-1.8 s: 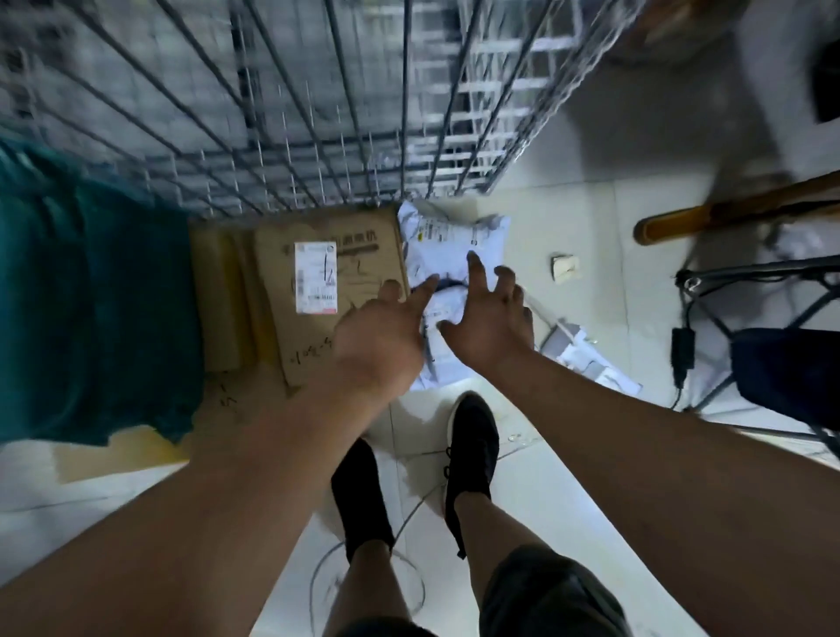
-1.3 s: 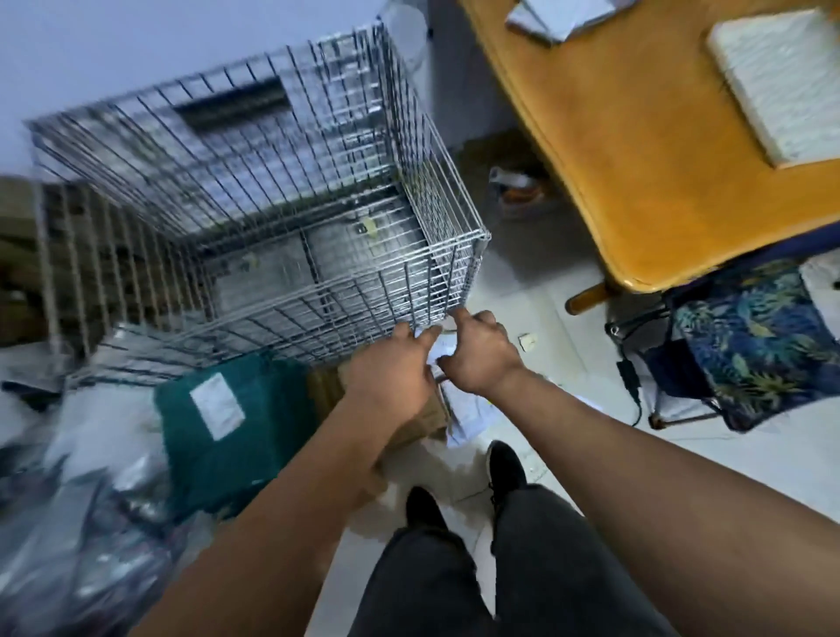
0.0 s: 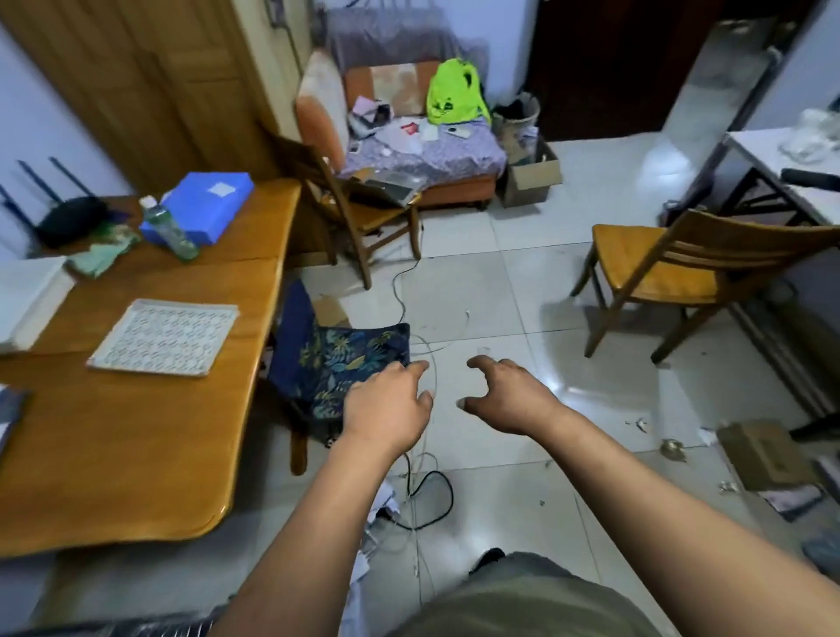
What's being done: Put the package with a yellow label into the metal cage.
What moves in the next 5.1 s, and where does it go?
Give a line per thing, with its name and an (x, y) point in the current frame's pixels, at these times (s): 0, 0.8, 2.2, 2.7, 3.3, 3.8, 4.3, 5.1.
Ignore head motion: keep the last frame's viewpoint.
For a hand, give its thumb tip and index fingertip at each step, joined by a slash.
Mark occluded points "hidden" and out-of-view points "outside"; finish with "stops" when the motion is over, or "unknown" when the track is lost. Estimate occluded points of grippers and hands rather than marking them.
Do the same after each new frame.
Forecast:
white package with yellow label: hidden (723, 580) (723, 580) (723, 580) (735, 576) outside outside outside
left hand: (431, 383)/(428, 350) (686, 309)/(707, 287) (770, 456)/(824, 480) (698, 502)/(731, 521) (677, 510)/(712, 527) (830, 488)/outside outside outside
right hand: (457, 399)/(470, 359) (684, 352)/(718, 348) (809, 525)/outside (715, 555)/(761, 587) (700, 556)/(752, 587) (812, 498)/outside outside (827, 604)/outside

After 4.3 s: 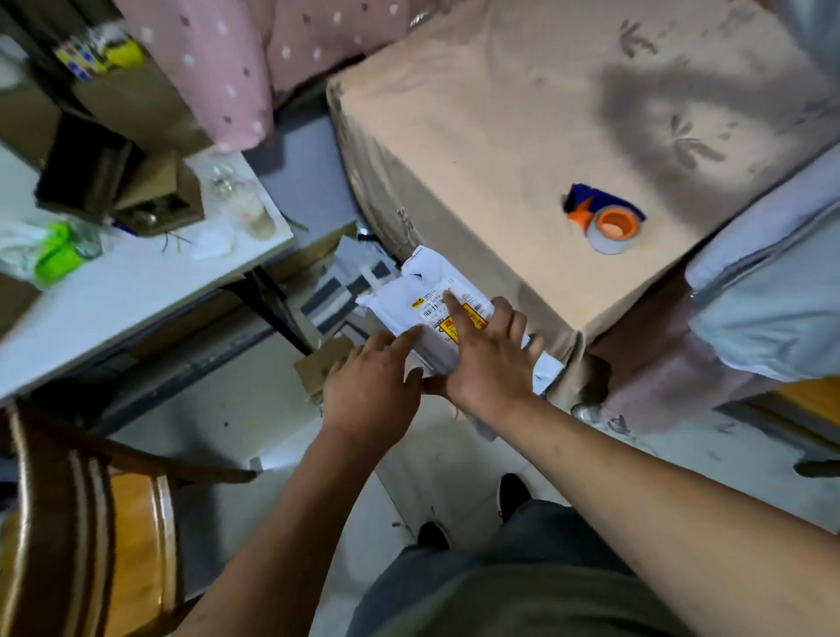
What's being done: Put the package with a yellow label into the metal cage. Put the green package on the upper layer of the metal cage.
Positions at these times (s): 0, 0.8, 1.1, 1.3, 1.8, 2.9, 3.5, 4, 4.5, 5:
white package with yellow label: (453, 328) outside outside outside outside outside outside outside outside outside
left hand: (417, 366)/(416, 320) (769, 528)/(819, 490) outside outside outside outside outside outside outside outside
right hand: (408, 385)/(456, 294) (765, 589)/outside outside outside outside outside outside outside outside outside

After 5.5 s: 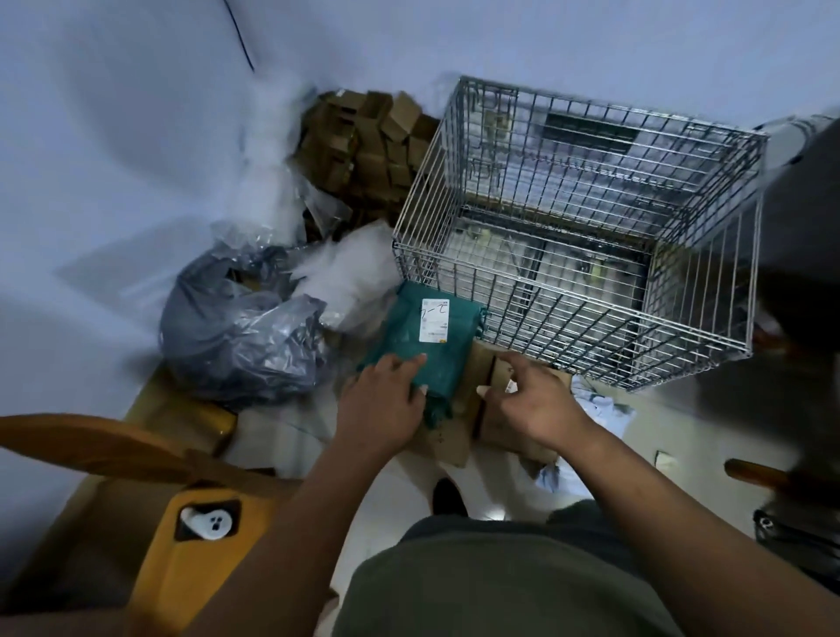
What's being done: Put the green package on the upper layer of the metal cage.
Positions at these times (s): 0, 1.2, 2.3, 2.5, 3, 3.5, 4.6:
green package with handwritten label: (427, 339) (427, 339) (429, 333) (430, 334) (423, 339) (416, 307) (483, 174)
left hand: (420, 384)/(419, 350) (417, 351)/(414, 306) (420, 348)/(409, 306) (421, 347)/(410, 305) (418, 354)/(403, 310) (405, 317)/(390, 266) (470, 183)/(458, 138)
right hand: (478, 385)/(494, 347) (467, 337)/(480, 299) (428, 352)/(462, 313) (426, 351)/(461, 312) (424, 355)/(457, 309) (418, 325)/(453, 268) (490, 188)/(526, 138)

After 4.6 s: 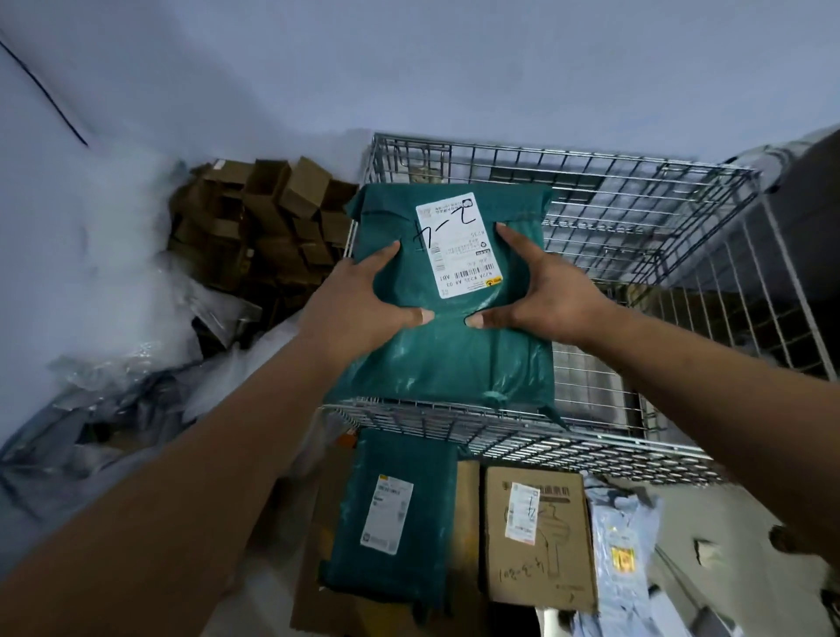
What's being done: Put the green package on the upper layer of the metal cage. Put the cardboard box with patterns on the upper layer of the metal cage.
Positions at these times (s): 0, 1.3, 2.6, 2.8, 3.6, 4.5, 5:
green package with handwritten label: (449, 292) (431, 377) (419, 386) (415, 386) (415, 375) stops
left hand: (431, 313)/(395, 238) (416, 396)/(413, 351) (402, 413)/(407, 382) (393, 410)/(400, 380) (420, 366)/(418, 335) (553, 519)/(551, 476) (580, 601)/(555, 541)
right hand: (468, 320)/(503, 224) (449, 401)/(457, 347) (441, 411)/(442, 367) (436, 410)/(438, 367) (443, 374)/(439, 330) (550, 518)/(541, 479) outside/(654, 559)

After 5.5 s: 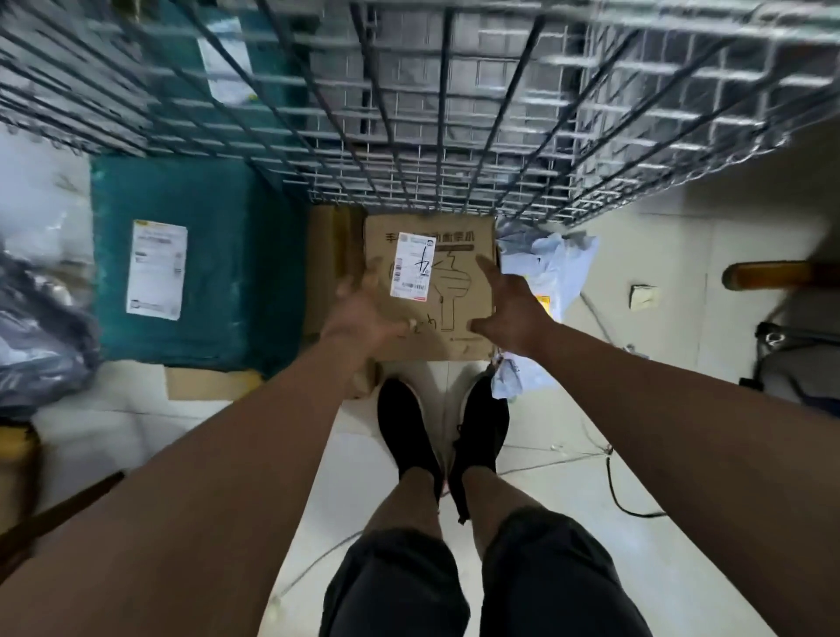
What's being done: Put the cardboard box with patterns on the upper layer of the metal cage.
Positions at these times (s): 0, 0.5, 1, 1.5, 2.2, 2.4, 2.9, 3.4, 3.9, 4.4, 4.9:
cardboard box with printed drawing: (430, 286) (431, 285) (430, 286) (430, 303) (420, 352) (407, 368) (263, 500) hidden hidden hidden outside
left hand: (414, 324)/(378, 256) (426, 304)/(396, 261) (415, 299)/(379, 247) (408, 313)/(370, 262) (410, 365)/(363, 293) (394, 405)/(333, 300) outside unknown
right hand: (463, 329)/(478, 257) (452, 310)/(480, 264) (444, 302)/(481, 247) (445, 313)/(486, 256) (445, 377)/(467, 297) (442, 403)/(456, 300) (371, 613)/(396, 208) unknown

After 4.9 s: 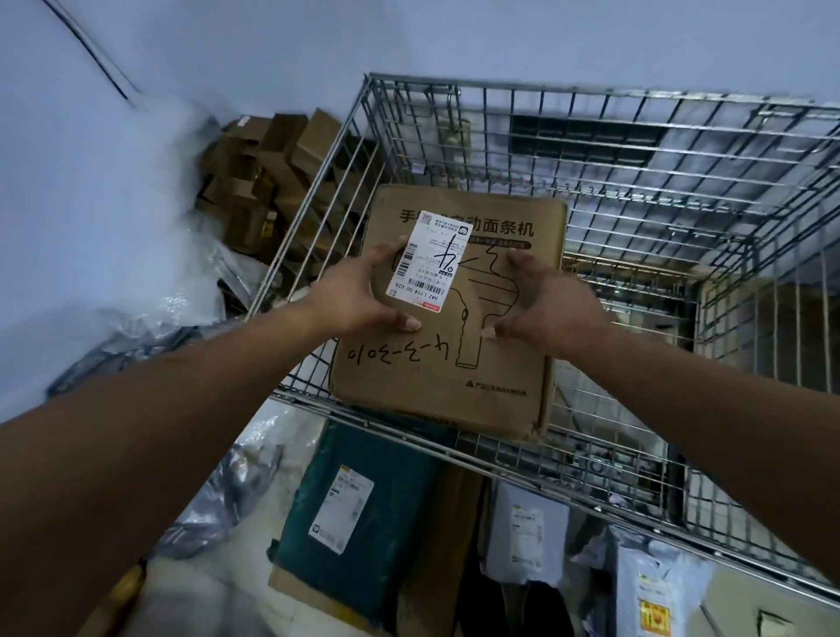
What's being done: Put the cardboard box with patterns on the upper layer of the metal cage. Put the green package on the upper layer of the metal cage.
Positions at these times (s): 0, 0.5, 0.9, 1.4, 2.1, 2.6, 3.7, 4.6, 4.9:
cardboard box with printed drawing: (453, 309) (429, 346) (413, 356) stops
green package with printed label: (352, 512) (352, 512) (352, 512) (352, 512) (352, 512) (352, 512) (352, 512) (359, 500) (347, 535)
left hand: (417, 327)/(402, 238) (404, 358)/(401, 285) (391, 362)/(393, 304) (380, 383)/(400, 334) (447, 361)/(445, 307) (583, 506)/(560, 429) outside/(433, 568) (341, 524)/(316, 451) (332, 569)/(302, 488)
right hand: (484, 329)/(514, 248) (446, 360)/(473, 312) (433, 370)/(452, 330) (439, 386)/(451, 348) (483, 371)/(485, 322) (593, 527)/(583, 457) outside/(510, 606) (341, 549)/(402, 477) (332, 593)/(384, 504)

